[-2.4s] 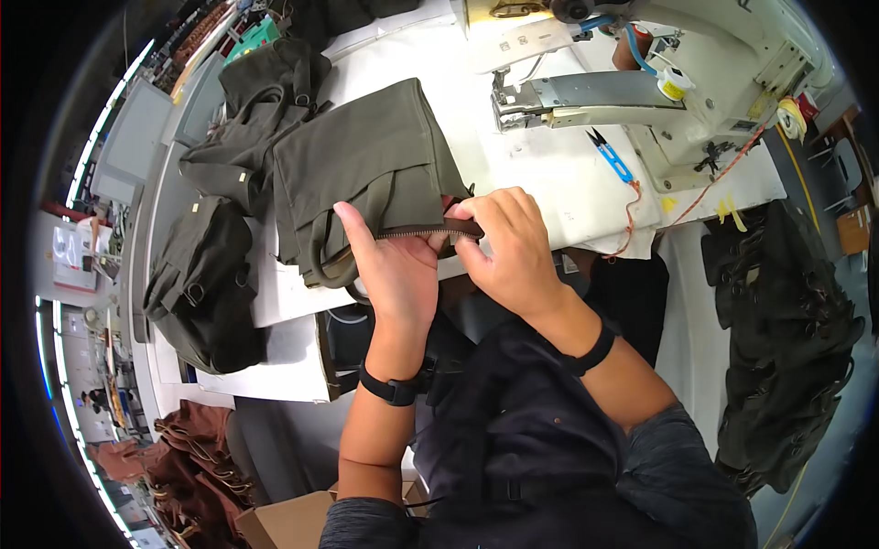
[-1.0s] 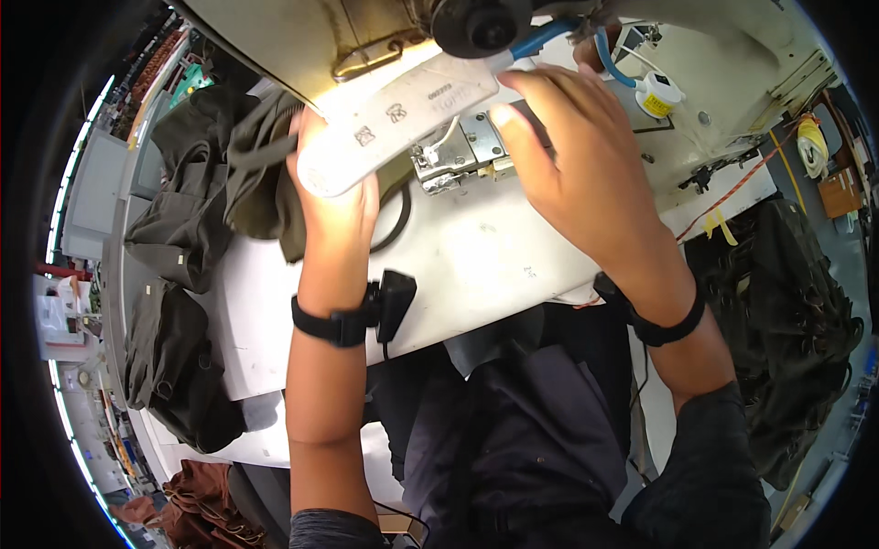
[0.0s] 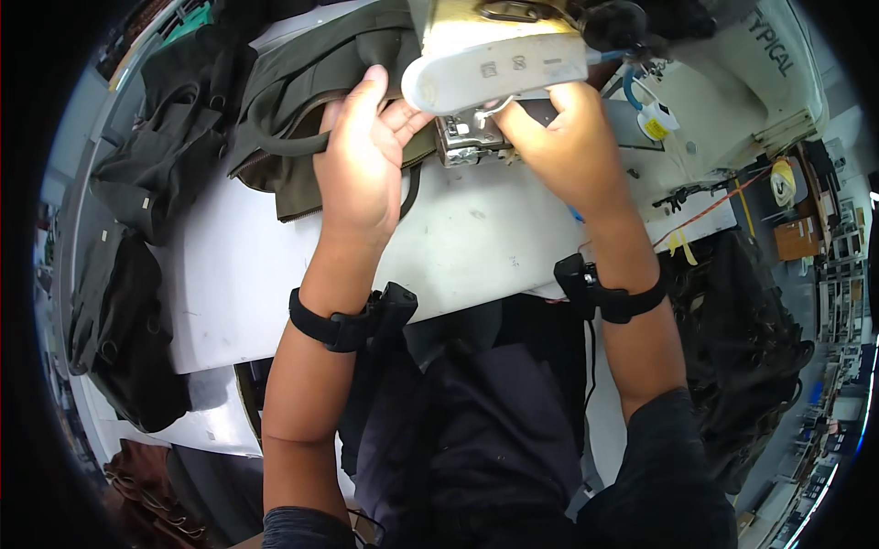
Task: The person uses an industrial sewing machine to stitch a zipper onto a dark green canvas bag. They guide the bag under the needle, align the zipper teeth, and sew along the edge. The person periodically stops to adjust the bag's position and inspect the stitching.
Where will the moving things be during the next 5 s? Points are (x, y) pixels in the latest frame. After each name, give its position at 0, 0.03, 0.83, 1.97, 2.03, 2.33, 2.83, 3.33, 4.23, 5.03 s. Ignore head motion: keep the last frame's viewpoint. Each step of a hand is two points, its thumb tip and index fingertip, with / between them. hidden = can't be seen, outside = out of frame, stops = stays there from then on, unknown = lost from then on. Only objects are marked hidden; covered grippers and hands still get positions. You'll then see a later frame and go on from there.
dark green canvas bag with zipper: (323, 110) (321, 109) (319, 122) (307, 129) (313, 118) (322, 102) (329, 109) stops
left hand: (375, 75)/(391, 78) (371, 75)/(389, 78) (343, 121)/(369, 102) (378, 117)/(417, 85) (376, 119)/(420, 86) (381, 119)/(426, 86) (398, 116)/(437, 88) (395, 114)/(429, 87) (405, 118)/(432, 93) (427, 117)/(441, 101)
right hand: (498, 101)/(500, 90) (498, 102)/(499, 93) (487, 91)/(481, 97) (485, 84)/(488, 88) (483, 87)/(485, 86) (503, 108)/(497, 99) (498, 108)/(488, 99) (529, 118)/(520, 110) (514, 129)/(527, 132) (470, 89)/(483, 89)

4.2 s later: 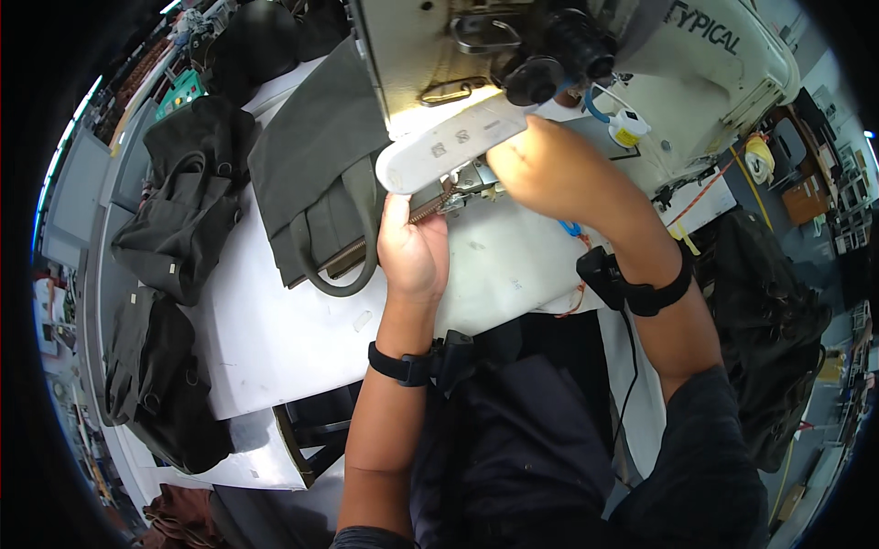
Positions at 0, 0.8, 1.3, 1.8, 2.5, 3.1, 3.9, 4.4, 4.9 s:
dark green canvas bag with zipper: (323, 172) (325, 174) (323, 172) (322, 175) (336, 159) (319, 180) (329, 183) (329, 186) (342, 190)
left hand: (395, 173)/(416, 144) (413, 170)/(425, 150) (405, 169)/(424, 161) (416, 180)/(430, 172) (427, 186)/(442, 174) (423, 203)/(440, 205) (440, 219)/(445, 209) (437, 217)/(446, 212) (466, 274)/(463, 272)
right hand: (495, 165)/(508, 165) (448, 136)/(461, 132) (460, 136)/(469, 138) (453, 140)/(464, 134) (475, 153)/(468, 135) (462, 148)/(478, 124) (474, 148)/(497, 130) stops

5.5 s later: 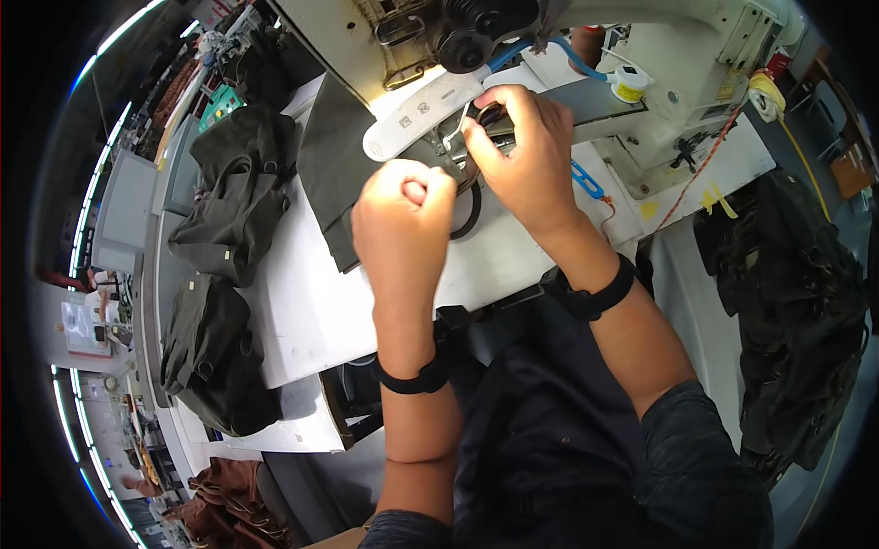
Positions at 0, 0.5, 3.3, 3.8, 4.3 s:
left hand: (434, 177)/(427, 189) (445, 198)/(429, 177) (414, 200)/(440, 166) stops

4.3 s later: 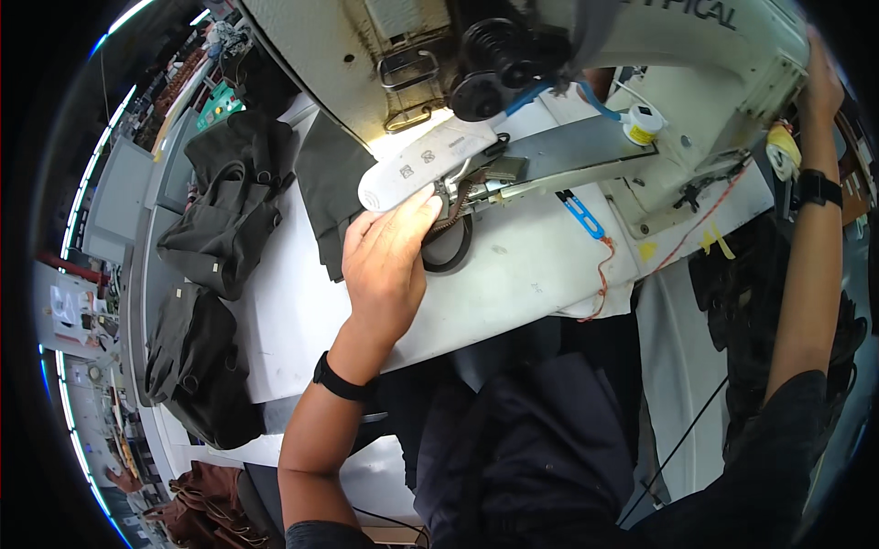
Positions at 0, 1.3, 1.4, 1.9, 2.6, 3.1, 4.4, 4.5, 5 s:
left hand: (409, 233)/(430, 205) (404, 233)/(429, 207) (403, 233)/(428, 205) (403, 232)/(428, 205) (410, 232)/(429, 206) (417, 229)/(431, 211) (425, 226)/(434, 211) stops

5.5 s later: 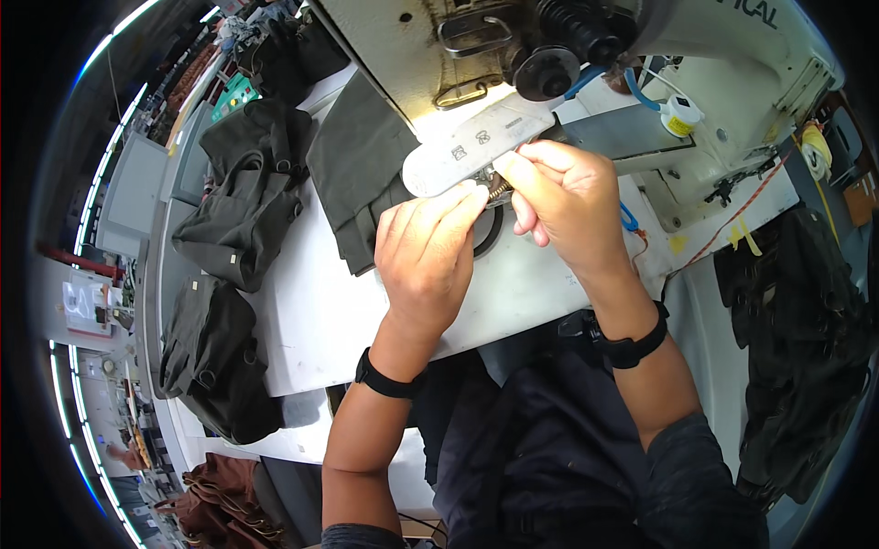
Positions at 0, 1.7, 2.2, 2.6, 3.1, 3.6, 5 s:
dark green canvas bag with zipper: (364, 172) (370, 167) (370, 158) (374, 153) (360, 164) (367, 168) (363, 157)
left hand: (465, 215)/(477, 194) (446, 197)/(463, 182) (451, 204)/(471, 184) (458, 202)/(476, 183) (439, 202)/(459, 184) (449, 197)/(468, 181) (445, 205)/(466, 186)

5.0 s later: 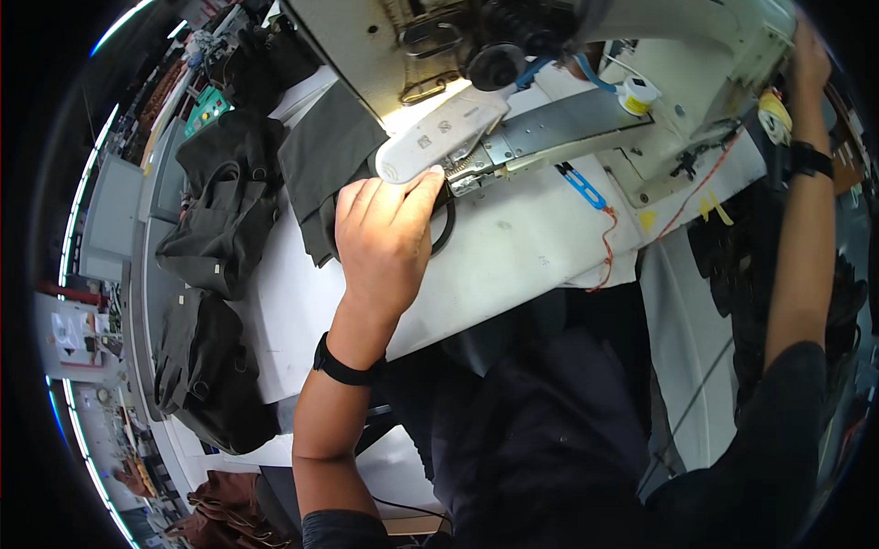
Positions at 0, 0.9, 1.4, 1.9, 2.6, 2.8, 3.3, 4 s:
dark green canvas bag with zipper: (336, 158) (354, 225) (410, 302) (414, 308) (428, 314) (427, 316) (417, 313) (438, 330)
left hand: (417, 197)/(435, 177) (417, 146)/(434, 119) (408, 196)/(415, 178) (406, 182)/(410, 174) (413, 196)/(412, 189) (419, 175)/(420, 177) (412, 180)/(402, 166) (427, 199)/(406, 212)

